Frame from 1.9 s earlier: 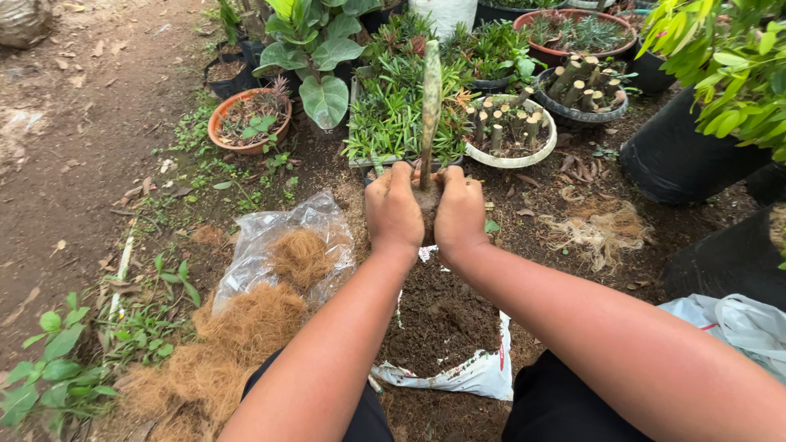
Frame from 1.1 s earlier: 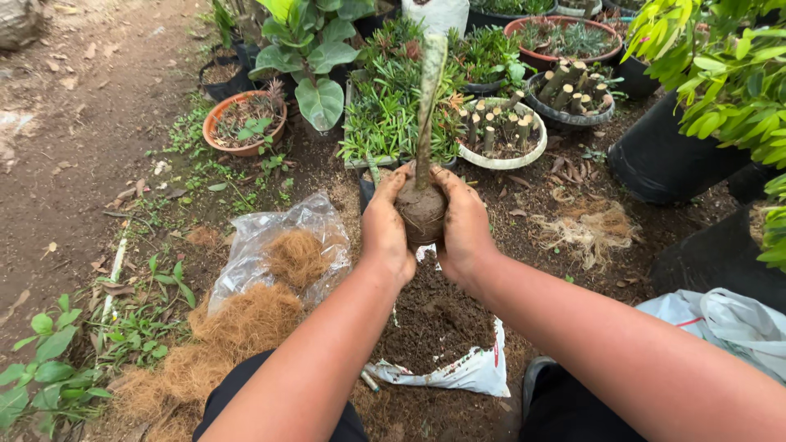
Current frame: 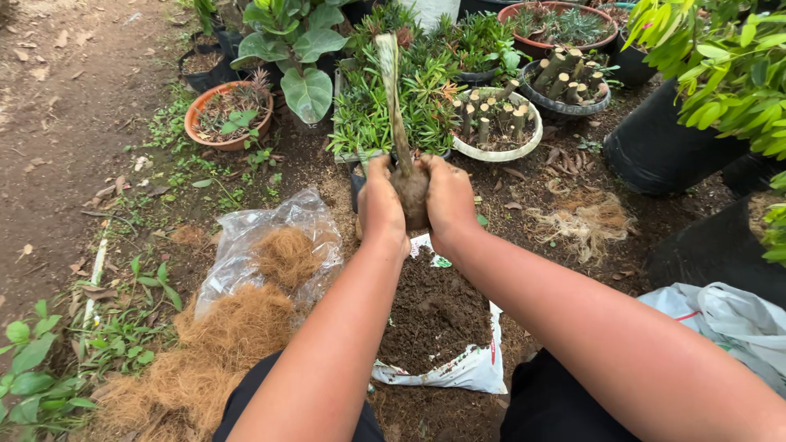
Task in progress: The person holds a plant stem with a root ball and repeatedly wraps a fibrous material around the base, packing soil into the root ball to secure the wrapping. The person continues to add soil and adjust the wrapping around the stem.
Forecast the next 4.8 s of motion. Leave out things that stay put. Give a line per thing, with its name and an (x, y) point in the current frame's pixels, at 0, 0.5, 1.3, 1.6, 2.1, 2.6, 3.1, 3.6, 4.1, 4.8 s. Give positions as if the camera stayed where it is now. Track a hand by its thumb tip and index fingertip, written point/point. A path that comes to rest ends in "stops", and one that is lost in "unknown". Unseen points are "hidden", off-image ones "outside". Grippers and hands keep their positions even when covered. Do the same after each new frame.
plant stem with soil root ball: (410, 188) (423, 188) (415, 196) (425, 186) (431, 182) (419, 216) (393, 290) (363, 281) (366, 274) (339, 257)
left hand: (381, 156)/(407, 167) (401, 162)/(410, 146) (389, 174)/(401, 185) (407, 165)/(407, 159) (443, 185)/(424, 155) (446, 235)/(430, 219) (410, 322)/(383, 283) (377, 307)/(346, 266) (381, 297)/(349, 264) (355, 280)/(324, 241)
right hand: (430, 158)/(414, 168) (442, 151)/(425, 155) (434, 171)/(421, 178) (440, 154)/(417, 165) (449, 159)/(431, 162) (458, 180)/(426, 193) (449, 247)/(450, 253) (424, 311)/(415, 289) (431, 320)/(428, 295) (419, 294)/(425, 291)

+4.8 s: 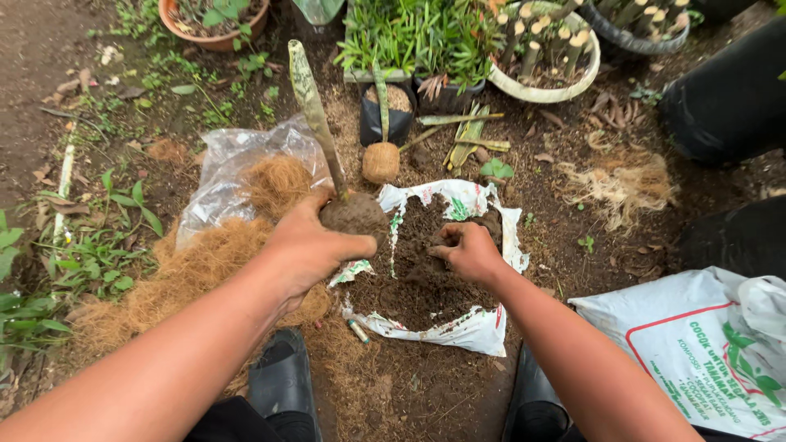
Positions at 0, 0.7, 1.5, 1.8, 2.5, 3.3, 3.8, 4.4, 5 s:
plant stem with soil root ball: (355, 215) (388, 189) (416, 200) (411, 209) (411, 205) (417, 222) (415, 233) (428, 272) (404, 245)
clump of damp soil: hidden (480, 220) (451, 187) (445, 200) (439, 197) (451, 201) (453, 232) (484, 268) (475, 202)
left hand: (373, 246)/(337, 191) (400, 217)/(384, 163) (433, 200)/(423, 174) (430, 213)/(431, 180) (425, 198)/(414, 172) (428, 207)/(415, 176) (432, 234)/(438, 204) (434, 282)/(455, 240) (398, 220)/(427, 216)
right hand: (435, 254)/(442, 250) (480, 211)/(475, 194) (465, 216)/(450, 188) (469, 204)/(454, 188) (463, 243)/(435, 174) (461, 228)/(449, 193) (463, 259)/(452, 228) (507, 278)/(491, 258) (510, 205)/(493, 179)

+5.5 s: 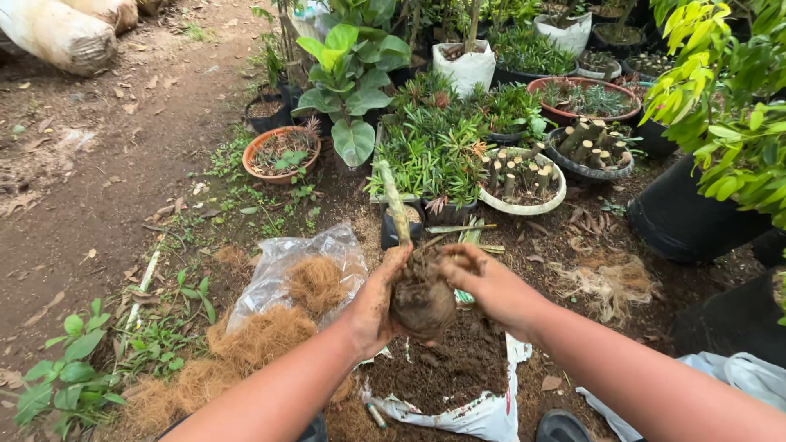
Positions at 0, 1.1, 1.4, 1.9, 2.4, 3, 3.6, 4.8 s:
plant stem with soil root ball: (420, 292) (433, 272) (435, 273) (439, 291) (440, 286) (440, 267) (447, 261) (438, 260)
left hand: (397, 251)/(429, 260) (455, 293)/(458, 252) (455, 288)/(459, 254) (448, 315)/(449, 266) (432, 274)/(443, 257) (426, 242)/(417, 223) (433, 251)/(439, 231) (415, 229)/(442, 231)
right hand: (439, 267)/(437, 251) (457, 252)/(427, 249) (447, 266)/(428, 267) (465, 259)/(426, 253) (461, 260)/(430, 254) (460, 243)/(440, 240) (464, 237)/(447, 227) (456, 227)/(437, 216)

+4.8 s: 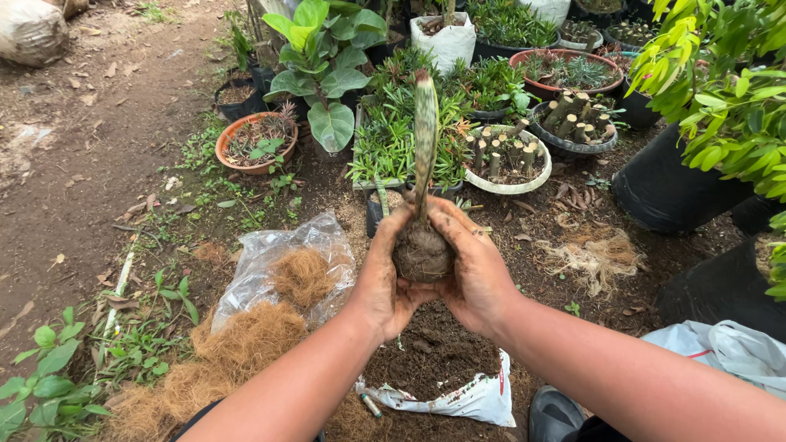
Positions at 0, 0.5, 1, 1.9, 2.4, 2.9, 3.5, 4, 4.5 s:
plant stem with soil root ball: (422, 246) (429, 248) (427, 224) (411, 228) (431, 240) (440, 243) (418, 218) (439, 248) (445, 213)
left hand: (396, 215)/(426, 216) (418, 220)/(425, 213) (383, 193)/(430, 198) (391, 189)/(410, 196) (415, 206)/(430, 206) (426, 207)/(432, 203) (452, 251)/(421, 198) (453, 293)/(446, 216) (457, 252)/(435, 180)
right hand: (439, 210)/(419, 200) (444, 215)/(419, 212) (465, 194)/(428, 192) (425, 217)/(407, 197) (448, 216)/(427, 205) (455, 214)/(435, 195) (461, 198)/(439, 190) (448, 216)/(432, 221) (477, 187)/(445, 195)

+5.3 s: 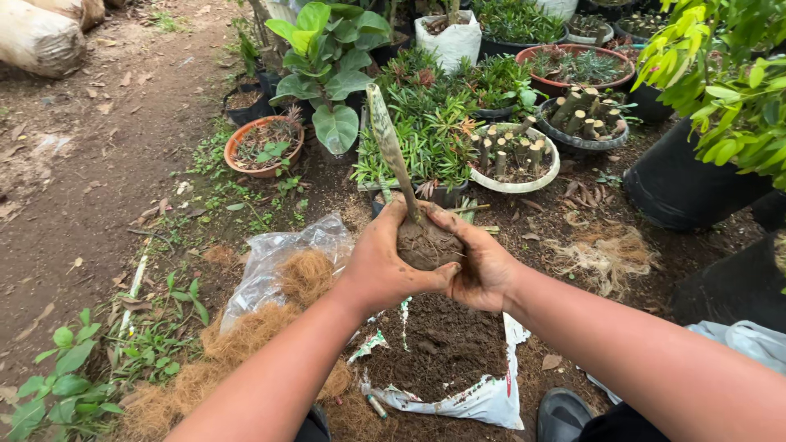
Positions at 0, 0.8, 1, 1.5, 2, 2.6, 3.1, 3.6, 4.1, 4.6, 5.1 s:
plant stem with soil root ball: (425, 239) (425, 242) (427, 248) (434, 257) (417, 253) (427, 242) (431, 245) (424, 225) (395, 222) (400, 225) (424, 233)
left hand: (453, 272)/(429, 212) (408, 203)/(429, 204) (413, 207)/(438, 215) (409, 220)/(435, 231) (407, 211)/(420, 225) (413, 209)/(424, 217) (422, 211)/(428, 216) (389, 197)/(408, 192) (373, 194)/(393, 201) (377, 193)/(401, 199) (406, 204)/(418, 210)
right hand: (440, 207)/(415, 208) (451, 218)/(418, 226) (458, 218)/(423, 224) (436, 238)/(420, 239) (424, 240)/(419, 243) (432, 208)/(434, 185) (442, 204)/(427, 189) (429, 195)/(418, 201) (378, 219)/(386, 202) (387, 202)/(391, 198) (426, 186)/(408, 208)

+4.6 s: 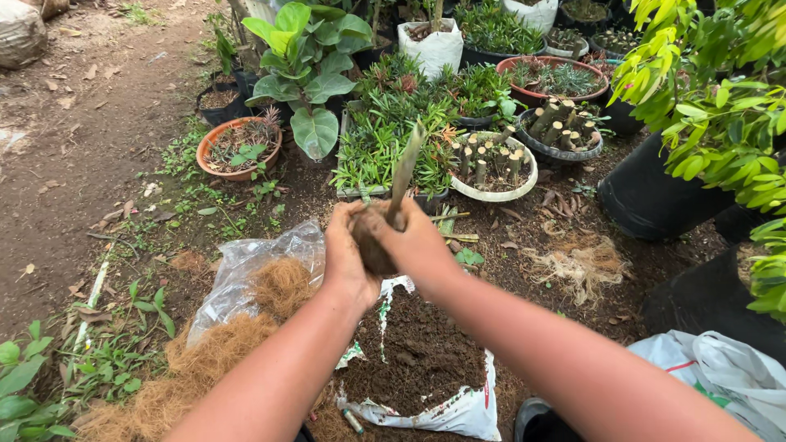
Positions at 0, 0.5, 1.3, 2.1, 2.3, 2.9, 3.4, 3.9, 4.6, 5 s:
plant stem with soil root ball: (378, 237) (403, 245) (405, 249) (402, 243) (405, 241) (402, 239) (406, 233) (400, 248) (407, 251) (417, 250)
left hand: (355, 205)/(380, 211) (384, 215)/(397, 221) (389, 211)/(388, 230) (392, 209)/(414, 222) (393, 211)/(408, 217) (382, 211)/(392, 213) (368, 208)/(382, 209) (365, 213)/(393, 218) (370, 213)/(403, 228) (384, 217)/(413, 222)
right hand: (365, 214)/(369, 209) (406, 197)/(387, 219) (406, 218)/(389, 235) (407, 207)/(386, 230) (405, 208)/(386, 235) (404, 212)/(389, 214) (419, 193)/(396, 221) (409, 204)/(387, 227) (414, 206)/(392, 227) (429, 198)/(394, 237)

